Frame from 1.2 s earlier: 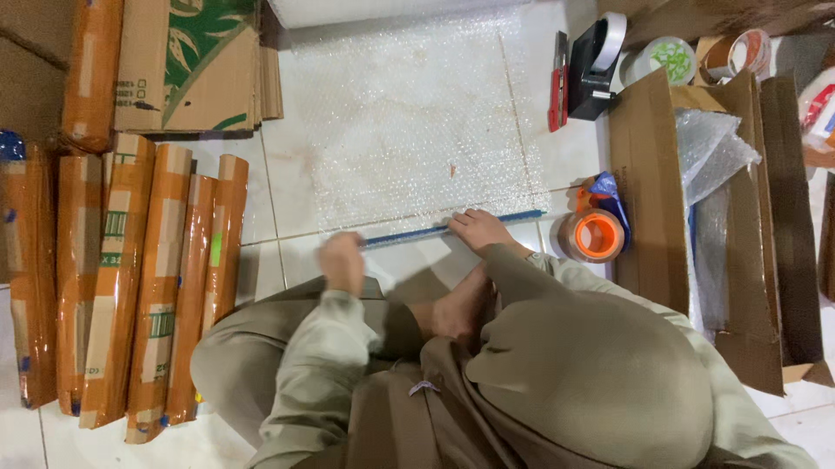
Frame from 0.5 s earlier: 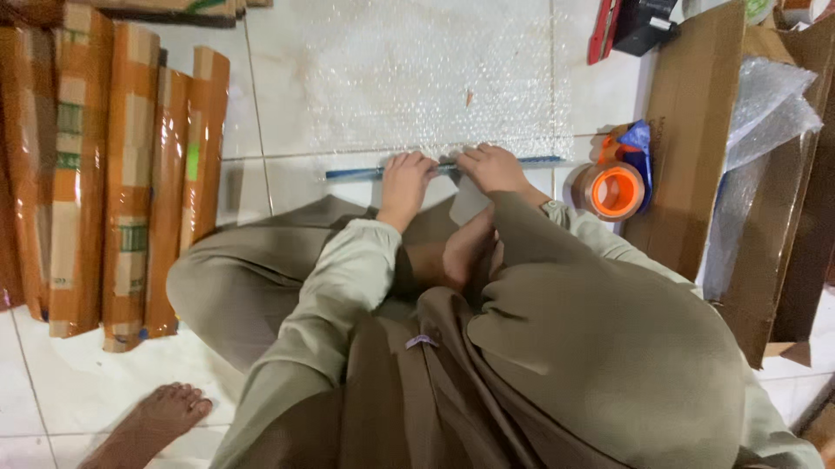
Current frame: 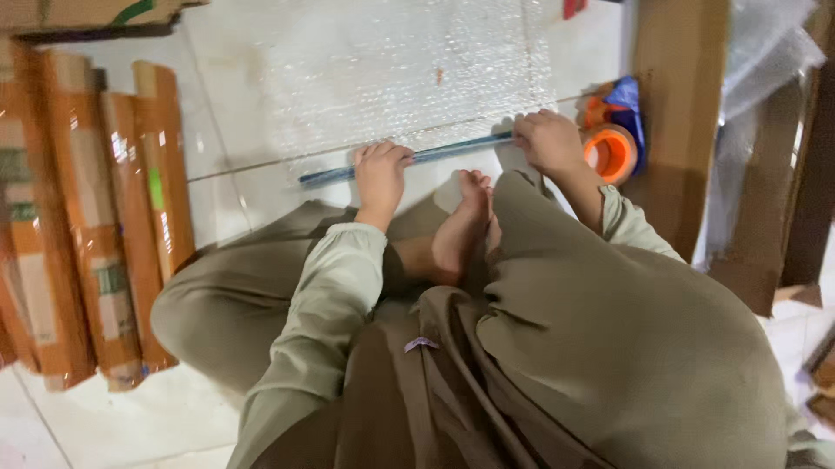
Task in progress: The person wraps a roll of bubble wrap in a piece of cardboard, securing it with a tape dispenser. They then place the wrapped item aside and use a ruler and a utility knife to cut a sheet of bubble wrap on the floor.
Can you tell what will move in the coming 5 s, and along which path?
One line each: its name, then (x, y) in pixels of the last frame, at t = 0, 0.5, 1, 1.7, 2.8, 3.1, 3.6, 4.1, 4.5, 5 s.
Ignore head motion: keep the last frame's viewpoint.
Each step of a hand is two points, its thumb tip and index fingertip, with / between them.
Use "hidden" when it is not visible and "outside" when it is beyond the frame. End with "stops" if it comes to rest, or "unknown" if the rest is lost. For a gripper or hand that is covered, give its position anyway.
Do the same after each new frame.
clear bubble wrap sheet: (407, 72) (399, 58) (402, 60) (407, 82) (406, 83) (408, 81) (406, 89) (410, 89) (407, 83) (405, 80)
left hand: (415, 165)/(412, 163) (413, 163)/(413, 166) (411, 164)/(414, 165) (410, 156)/(403, 157) (410, 157)/(405, 160) (411, 156)/(405, 160) (411, 155)/(404, 159) (408, 158)/(406, 161) (405, 155)/(404, 147) (411, 172)/(409, 164)
right hand: (514, 149)/(520, 143) (452, 155)/(447, 147) (447, 156)/(452, 145) (465, 142)/(468, 138) (489, 153)/(480, 143) (487, 150)/(477, 141) (483, 151)/(475, 141) (488, 142)/(483, 143) (493, 136)/(484, 140) (485, 159)/(480, 146)

